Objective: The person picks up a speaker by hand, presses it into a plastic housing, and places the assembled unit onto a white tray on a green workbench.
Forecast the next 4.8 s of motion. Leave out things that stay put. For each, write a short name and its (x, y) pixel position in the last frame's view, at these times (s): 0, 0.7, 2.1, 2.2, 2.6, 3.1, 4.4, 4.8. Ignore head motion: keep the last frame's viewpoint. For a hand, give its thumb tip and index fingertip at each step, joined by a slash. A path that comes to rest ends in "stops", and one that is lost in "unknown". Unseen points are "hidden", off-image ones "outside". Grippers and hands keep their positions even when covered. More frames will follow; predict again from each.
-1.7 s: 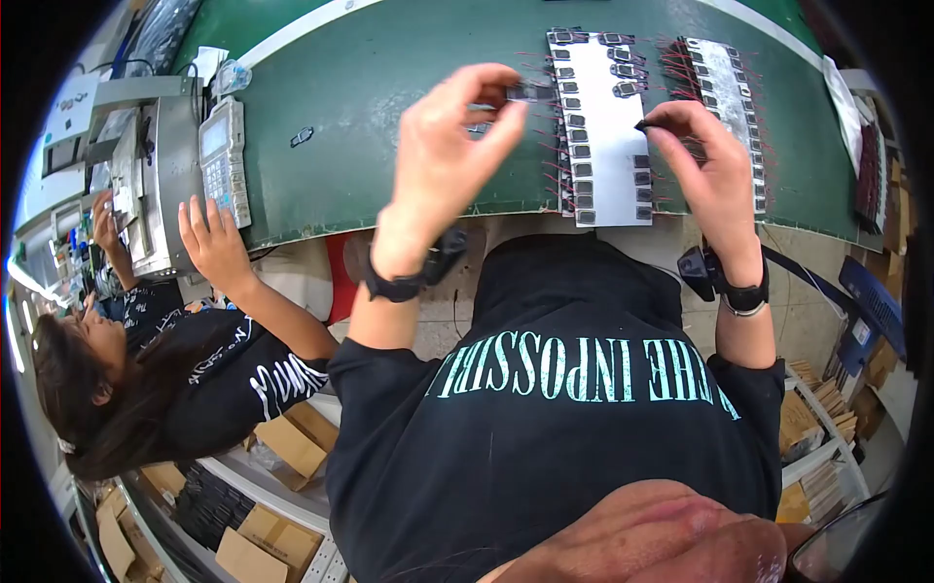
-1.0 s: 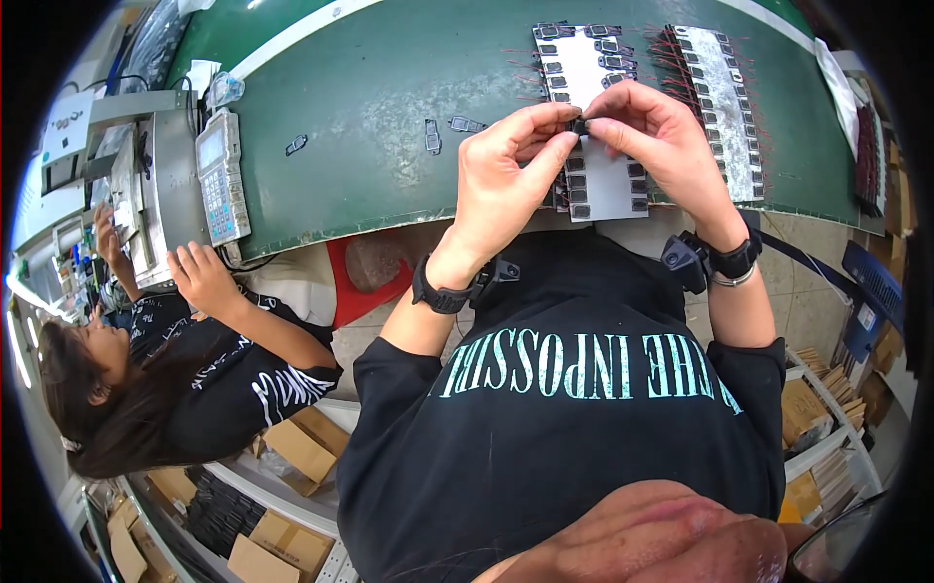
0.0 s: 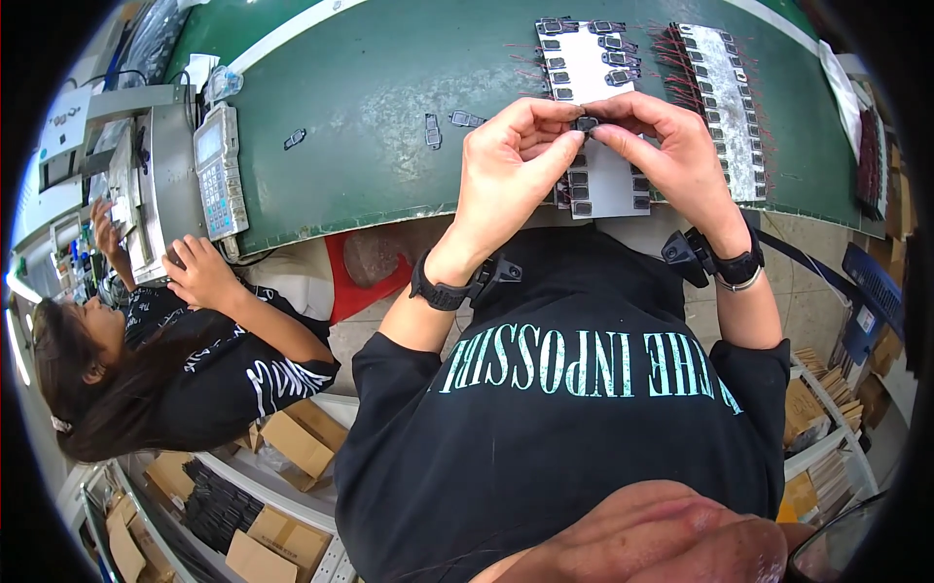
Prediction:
black plastic housing: (582, 124) (563, 156) (616, 79) stops
black plastic housing: (466, 118) (466, 118) (466, 118) (466, 118) (458, 114) (540, 96) (570, 117) (576, 127)
small black wired speaker: (587, 124) (566, 156) (611, 81) stops
small black wired speaker: (650, 165) (650, 165) (650, 165) (650, 165) (629, 143) (637, 150) (637, 134) (585, 127)
left hand: (576, 137)/(573, 113) (555, 165)/(550, 155) (498, 123)/(496, 111) (499, 105)/(499, 90) (447, 122)/(446, 110) (539, 117)/(532, 84) (557, 138)/(554, 102) (577, 145)/(573, 111)
right hand: (604, 136)/(593, 110) (578, 170)/(572, 156) (687, 131)/(682, 114) (704, 172)/(698, 151) (642, 145)/(640, 128) (651, 153)/(650, 136) (643, 144)/(640, 129) (612, 129)/(603, 112)

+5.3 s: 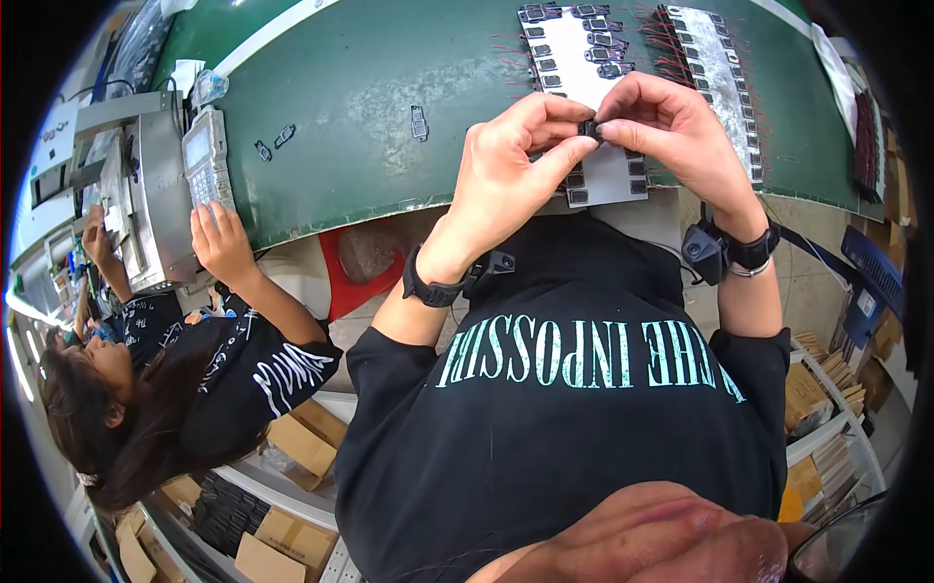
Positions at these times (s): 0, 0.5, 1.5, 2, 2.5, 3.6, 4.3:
black plastic housing: (587, 128) (592, 126) (584, 115) (607, 127) stops
black plastic housing: (419, 122) (419, 122) (419, 122) (419, 122) (450, 153) (585, 180) (588, 187)
small black wired speaker: (632, 162) (632, 162) (632, 162) (626, 183) (637, 188) (589, 175) (591, 182)
left hand: (586, 144)/(580, 118) (590, 137)/(588, 118) (498, 152)/(499, 131) (414, 174)/(402, 168) (442, 169)/(427, 156) (577, 182)/(575, 154) (576, 193)/(575, 159)
right hand: (609, 129)/(601, 116) (606, 128)/(603, 107) (603, 115)/(602, 100) (652, 172)/(648, 157) (652, 185)/(650, 171) (602, 171)/(594, 158) (601, 182)/(598, 160)

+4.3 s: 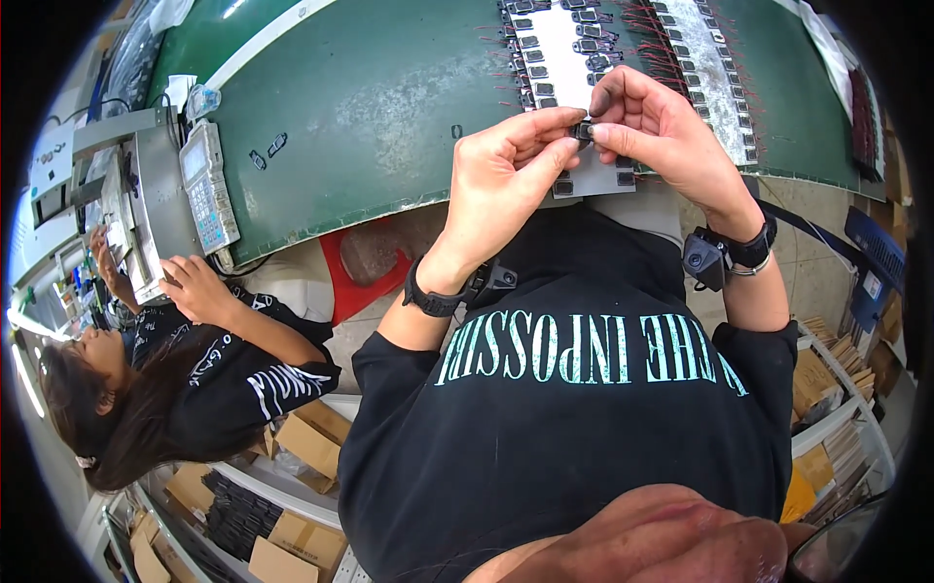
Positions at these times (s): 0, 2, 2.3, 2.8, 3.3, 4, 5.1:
black plastic housing: (578, 131) (568, 110) (566, 111) (561, 123) (600, 107) (606, 112) hidden
small black wired speaker: (584, 131) (576, 110) (573, 112) (566, 125) (597, 110) (603, 114) hidden
small black wired speaker: (625, 162) (625, 162) (625, 162) (625, 162) (625, 162) (625, 162) (598, 175)
left hand: (571, 147)/(570, 113) (561, 129)/(555, 94) (560, 129)/(554, 96) (558, 141)/(544, 126) (565, 151)/(560, 133) (574, 175)/(580, 166) (396, 118)/(354, 88)
right hand: (597, 136)/(594, 114) (597, 117)/(590, 96) (589, 122)/(580, 98) (585, 130)/(575, 107) (621, 113)/(617, 96) (631, 113)/(628, 98) (629, 164)/(629, 148)

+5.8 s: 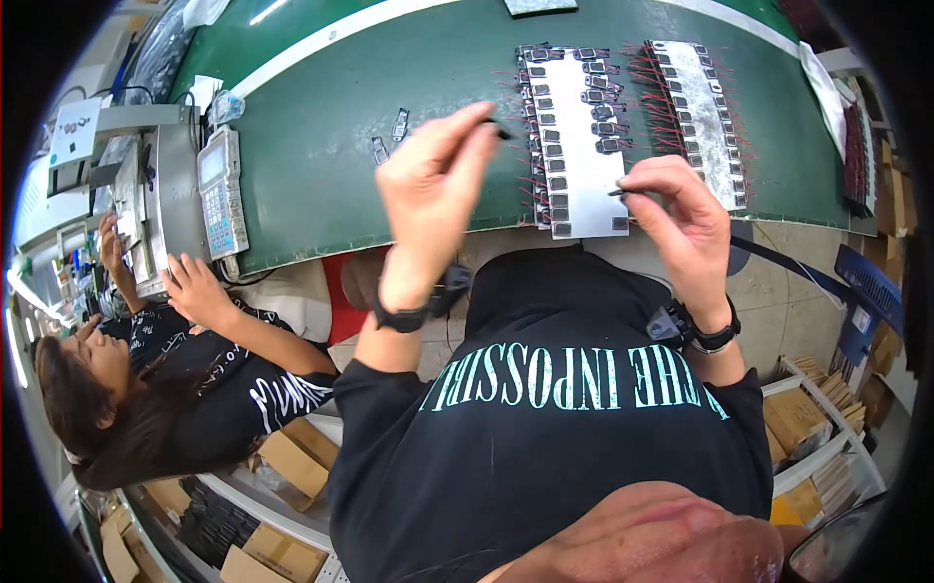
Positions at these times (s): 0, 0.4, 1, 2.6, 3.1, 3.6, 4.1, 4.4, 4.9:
black plastic housing: (400, 125) (400, 125) (400, 125) (474, 158) (488, 161) (596, 175) (600, 185) stops
black plastic housing: (499, 131) (572, 145) (575, 159) hidden hidden hidden hidden hidden hidden
small black wired speaker: (617, 192) (579, 144) (579, 158) hidden hidden hidden hidden hidden hidden
small black wired speaker: (620, 223) (620, 223) (620, 223) (649, 261) (679, 261) (615, 183) (607, 187) (614, 191) (611, 184)
left hand: (484, 140)/(486, 113) (562, 147)/(569, 124) (561, 162)/(574, 143) (474, 166)/(466, 157) (486, 166)/(479, 148) (592, 186)/(593, 158) (593, 195)/(597, 164) stops
right hand: (627, 198)/(625, 181) (603, 154)/(597, 136) (594, 161)/(587, 145) (658, 257)/(660, 248) (684, 261)/(686, 249) (625, 187)/(619, 173) stops

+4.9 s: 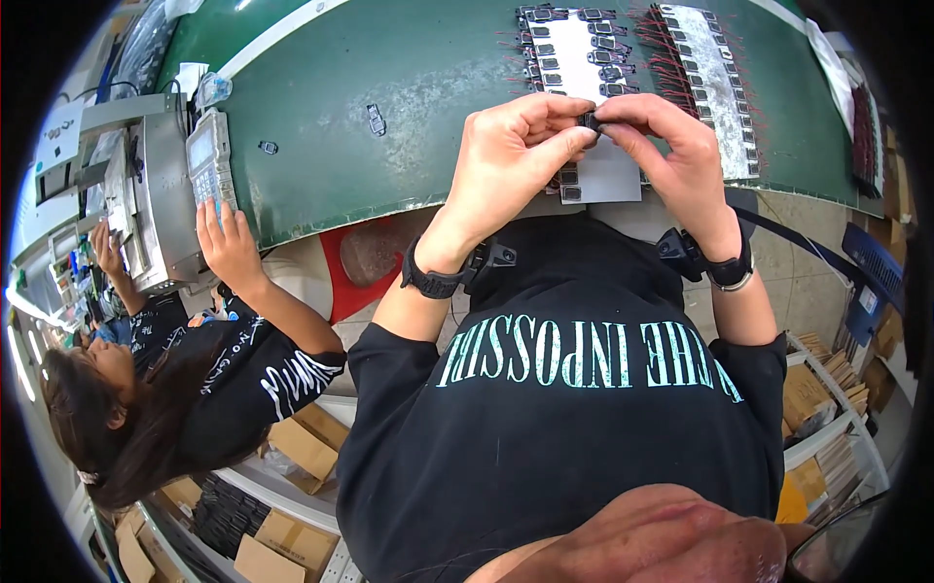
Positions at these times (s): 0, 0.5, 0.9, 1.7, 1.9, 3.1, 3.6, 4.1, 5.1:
black plastic housing: (590, 121) (593, 130) (599, 135) (617, 145) (626, 145) stops
black plastic housing: (375, 120) (375, 120) (375, 120) (375, 120) (379, 116) (394, 104) hidden hidden hidden
small black wired speaker: (593, 121) (596, 130) (602, 135) (612, 146) (621, 145) stops
left hand: (583, 136)/(586, 109) (588, 142)/(590, 115) (588, 142)/(591, 124) (528, 132)/(531, 108) (415, 112)/(403, 101) (389, 120)/(376, 108) (408, 75)/(401, 67) (522, 25)/(516, 29) (515, 35)/(511, 25)
right hand: (615, 132)/(604, 114) (618, 138)/(606, 121) (612, 144)/(602, 120) (637, 151)/(635, 136) (663, 146)/(659, 126) (551, 25)/(526, 17) (554, 29)/outside (555, 22)/outside (552, 30)/(532, 15)

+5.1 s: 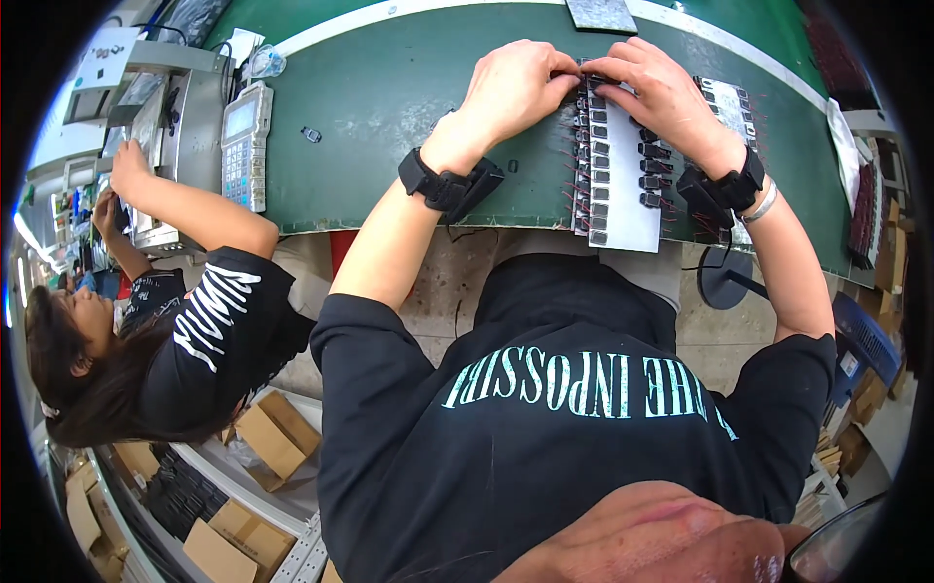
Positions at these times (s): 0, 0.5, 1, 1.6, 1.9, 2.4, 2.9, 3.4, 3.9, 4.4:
black plastic housing: hidden (451, 122) (451, 120) (451, 116) (624, 144) (620, 160) (623, 169) (582, 160) (537, 153) (537, 153)
small black wired speaker: hidden hidden (629, 85) (682, 155) (650, 143) (624, 161) (624, 170) (608, 197) (600, 218) (615, 224)
left hand: (573, 83)/(570, 72) (585, 85)/(586, 77) (550, 95)/(539, 77) (467, 136)/(456, 117) (609, 160)/(606, 129) (610, 172)/(614, 144) (611, 170)/(619, 155) (554, 168)/(560, 152) (593, 205)/(610, 191) (594, 218)/(595, 205)
right hand: (608, 86)/(595, 68) (614, 85)/(602, 70) (638, 89)/(631, 84) (697, 155)/(680, 136) (664, 162)/(657, 145) (643, 166)/(640, 153) (636, 177)/(629, 163) (647, 203)/(643, 189) (622, 251)/(611, 225) (633, 231)/(627, 207)

